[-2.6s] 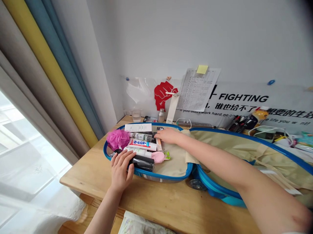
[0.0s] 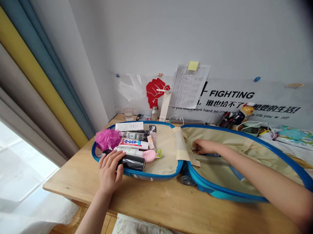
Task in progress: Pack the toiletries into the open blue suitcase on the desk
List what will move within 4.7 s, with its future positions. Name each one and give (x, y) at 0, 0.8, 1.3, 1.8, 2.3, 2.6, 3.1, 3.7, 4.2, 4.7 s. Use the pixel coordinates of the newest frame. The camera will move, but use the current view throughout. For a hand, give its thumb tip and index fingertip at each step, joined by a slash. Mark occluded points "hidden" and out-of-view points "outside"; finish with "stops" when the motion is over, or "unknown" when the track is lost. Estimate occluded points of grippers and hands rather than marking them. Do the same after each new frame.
thin makeup brush: (195, 150) (193, 143) (166, 143) (145, 150) (146, 149) (144, 150) (147, 150) (145, 150) (146, 151) (152, 149)
right hand: (198, 153)/(195, 149) (196, 145)/(194, 146) (166, 142)/(161, 143) (151, 151)/(152, 153) (152, 144)/(150, 144) (150, 149)/(146, 148) (148, 148)/(148, 148) (150, 149)/(148, 148) (150, 152)/(146, 150) (155, 147)/(153, 150)

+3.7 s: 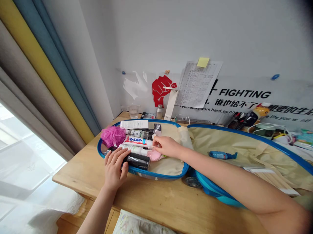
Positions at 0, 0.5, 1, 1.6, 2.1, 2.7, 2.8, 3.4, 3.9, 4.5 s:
thin makeup brush: (150, 149) (151, 149) (157, 148) hidden hidden hidden hidden hidden hidden hidden
small blue bottle: (221, 155) (221, 155) (221, 155) (221, 155) (221, 155) (221, 155) (220, 155) (220, 155) (199, 127) (143, 137)
right hand: (155, 148)/(153, 147) (155, 151)/(151, 149) (160, 146)/(158, 149) (159, 146)/(154, 148) (157, 148)/(150, 148) (162, 141)/(154, 142) (167, 134)/(159, 135) (226, 157)/(221, 155) (203, 132)/(202, 129) (156, 139)/(152, 135)

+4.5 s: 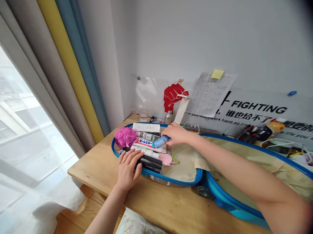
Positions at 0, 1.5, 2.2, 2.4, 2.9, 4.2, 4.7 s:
small blue bottle: (161, 141) (181, 144) stops
pack of cotton swabs: hidden hidden (188, 152) (172, 156) (171, 159) (171, 156) (171, 156)
white and blue box: (268, 195) (268, 195) hidden hidden hidden (282, 199) (196, 139)

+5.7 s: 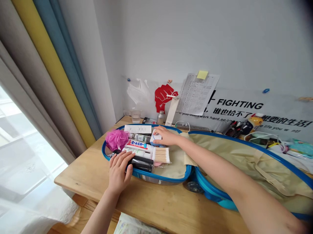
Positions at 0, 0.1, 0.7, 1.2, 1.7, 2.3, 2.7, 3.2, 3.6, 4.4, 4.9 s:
white and blue box: (156, 136) (157, 136) (156, 138) (156, 138) (156, 138) (156, 138) (156, 138) (143, 133) (150, 129) (229, 184) (232, 182)
open blue suitcase: (192, 163) (192, 163) (192, 163) (189, 164) (167, 161) (159, 159) stops
left hand: (130, 163)/(135, 154) (130, 163)/(135, 154) (154, 174)/(157, 160) (167, 179)/(169, 177) (141, 175)/(146, 172) (131, 147)/(127, 143) (140, 150)/(129, 143) (137, 136)/(128, 128) (142, 130)/(135, 126) (216, 192)/(210, 171) (226, 193)/(219, 172)
right hand: (153, 142)/(153, 135) (158, 133)/(157, 128) unknown

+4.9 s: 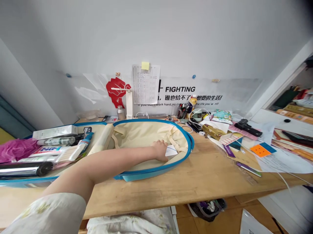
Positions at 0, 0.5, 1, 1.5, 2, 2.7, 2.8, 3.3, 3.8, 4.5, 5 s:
long white box: (55, 133) (55, 133) (55, 133) (61, 129) (61, 127) (141, 140) (141, 145) (141, 150) (143, 151) (122, 148) (122, 148)
left hand: (168, 161)/(166, 147) (155, 149)/(156, 139) (67, 139)/(72, 136) (64, 133)/(63, 130) (52, 130)/(59, 124) (135, 148)/(145, 132) (137, 152)/(147, 137) (139, 157)/(147, 144) (141, 158)/(148, 148) (78, 157)/(87, 148) (30, 166)/(43, 154)

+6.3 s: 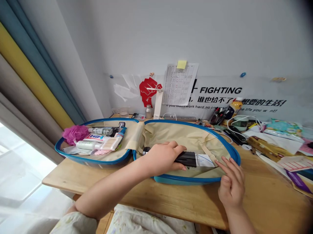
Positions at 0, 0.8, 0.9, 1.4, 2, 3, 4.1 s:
pack of cotton swabs: (111, 144) (111, 144) (111, 144) (111, 144) (111, 144) (114, 139) (200, 149)
black cylindrical bottle: (174, 157) (172, 165) (172, 165) (171, 166) stops
left hand: (186, 169)/(184, 149) (185, 174)/(180, 159) (183, 174)/(180, 160) (178, 173)/(179, 159) (176, 174)/(179, 161) (124, 138)/(115, 131) (195, 159)/(194, 137)

